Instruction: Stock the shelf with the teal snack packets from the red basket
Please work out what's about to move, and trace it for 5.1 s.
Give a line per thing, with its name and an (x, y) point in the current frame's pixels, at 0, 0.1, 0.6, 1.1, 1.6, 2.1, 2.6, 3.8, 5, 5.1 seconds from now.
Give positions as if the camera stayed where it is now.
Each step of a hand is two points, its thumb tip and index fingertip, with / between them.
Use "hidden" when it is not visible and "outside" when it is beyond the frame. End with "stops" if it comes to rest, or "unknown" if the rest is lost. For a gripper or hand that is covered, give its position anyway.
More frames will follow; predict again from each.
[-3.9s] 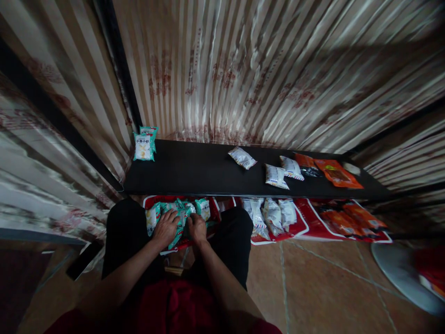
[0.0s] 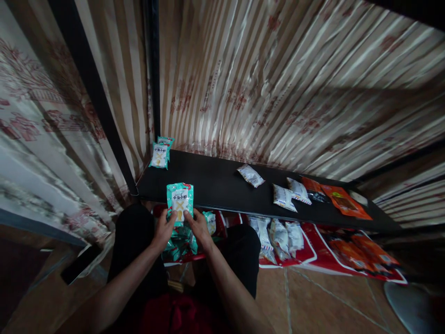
teal snack packet: (180, 201) (180, 201) (174, 200) (166, 194) (165, 182) (161, 169) (157, 162) stops
left hand: (177, 211)/(175, 211) (176, 210)/(175, 209) (168, 206)/(165, 199) (159, 197)/(158, 196) (154, 196)/(152, 187) (159, 197)/(158, 183) (154, 185)/(155, 172) (157, 182)/(157, 171) stops
right hand: (185, 211)/(183, 211) (185, 211)/(182, 209) (177, 207)/(176, 206) (167, 200)/(167, 200) (166, 189)/(167, 189) (163, 178)/(163, 178) (159, 169)/(160, 169) (161, 170)/(167, 164) (163, 171)/(167, 166) (166, 173)/(169, 167)

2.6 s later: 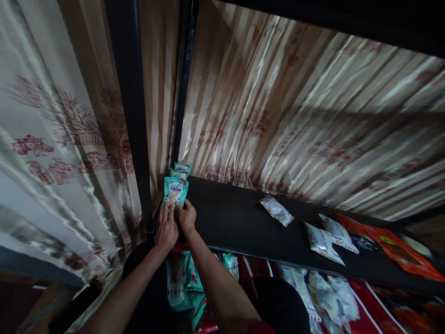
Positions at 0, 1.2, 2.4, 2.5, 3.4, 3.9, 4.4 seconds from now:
left hand: (171, 220)/(173, 205) (174, 217)/(174, 203) (175, 216)/(174, 204) (176, 217)/(175, 204) (187, 277)/(188, 260) (188, 291)/(183, 263) (181, 286)/(184, 262)
right hand: (178, 202)/(178, 201) (179, 202)/(185, 195) (181, 204)/(185, 197) (185, 207)/(187, 199) (199, 275)/(193, 266) (199, 286)/(193, 280) (201, 288)/(194, 282)

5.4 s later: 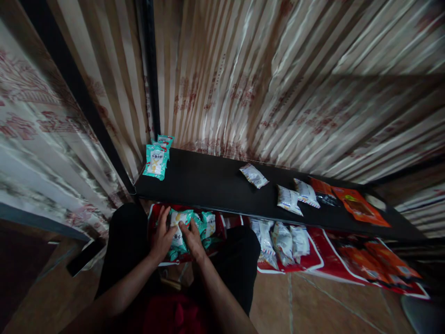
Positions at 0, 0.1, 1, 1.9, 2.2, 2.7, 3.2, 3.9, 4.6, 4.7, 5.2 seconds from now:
teal snack packet: (180, 227) (179, 227) (177, 217) (178, 215) (178, 217) (182, 216) (184, 207) (180, 205) (177, 211) (176, 213) (176, 216)
left hand: (172, 225)/(169, 207) (169, 220)/(166, 206) (164, 205)/(163, 198) (163, 201)/(165, 197) (162, 202)/(165, 199) (166, 199)/(173, 199) (178, 209)/(178, 206) (173, 205)/(171, 200) (170, 208)/(173, 199) (170, 210)/(174, 200) (173, 208)/(173, 192)

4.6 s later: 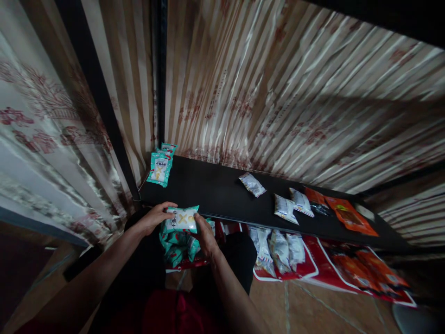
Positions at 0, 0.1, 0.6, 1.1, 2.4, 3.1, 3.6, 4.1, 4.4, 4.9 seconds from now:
teal snack packet: (181, 219) (181, 221) (180, 224) (180, 219) (173, 205) (168, 202) (170, 200) (172, 196) (173, 192) (172, 189)
left hand: (176, 216)/(177, 207) (176, 218)/(179, 208) (178, 215)/(177, 200) (176, 210)/(174, 203) (171, 201)/(171, 201) (169, 196)/(167, 196) (169, 194)/(168, 193) (159, 189)/(162, 191) (156, 188)/(160, 190) (155, 188)/(159, 188)
right hand: (197, 214)/(192, 216) (195, 216)/(190, 220) (191, 223)/(190, 229) (188, 221)/(187, 226) (181, 212)/(179, 212) (173, 210)/(175, 205) (169, 204)/(170, 201) (172, 202)/(174, 199) (174, 197)/(176, 195) (171, 194)/(174, 191)

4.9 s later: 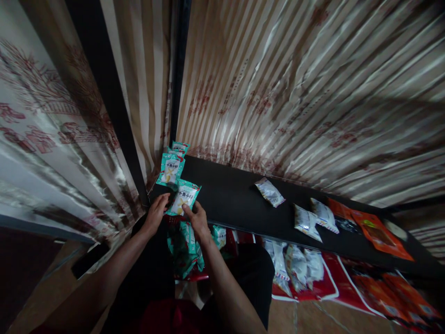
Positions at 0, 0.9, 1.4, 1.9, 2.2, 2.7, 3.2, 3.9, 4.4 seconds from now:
teal snack packet: (184, 199) (180, 196) (185, 203) (194, 207) (187, 207) (175, 185) (171, 179) stops
left hand: (166, 196)/(170, 194) (162, 194)/(167, 192) (167, 201)/(171, 198) (172, 205)/(175, 202) (173, 207)/(173, 203) (168, 197)/(166, 188) (168, 192)/(160, 180) (165, 191)/(157, 179) (167, 195)/(158, 183)
right hand: (184, 205)/(186, 200) (180, 201)/(182, 197) (185, 208)/(187, 204) (195, 214)/(195, 208) (190, 211)/(190, 206) (177, 192)/(178, 186) (171, 187)/(175, 180) stops

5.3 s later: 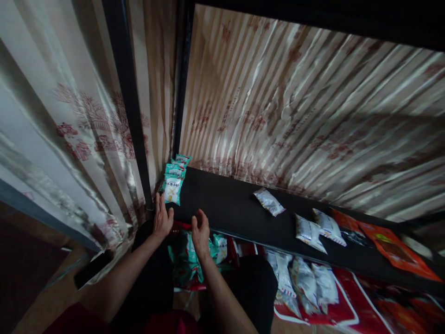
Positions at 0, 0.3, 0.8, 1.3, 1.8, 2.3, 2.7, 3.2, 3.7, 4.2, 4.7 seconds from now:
right hand: (195, 217)/(199, 210) (196, 228)/(197, 219) (177, 198)/(184, 193) (171, 194)/(176, 191) (173, 193)/(178, 191) (187, 207)/(188, 201) (196, 253)/(194, 245) (188, 260)/(189, 245) (190, 253)/(192, 242) (196, 252)/(195, 240) (204, 238)/(198, 231)

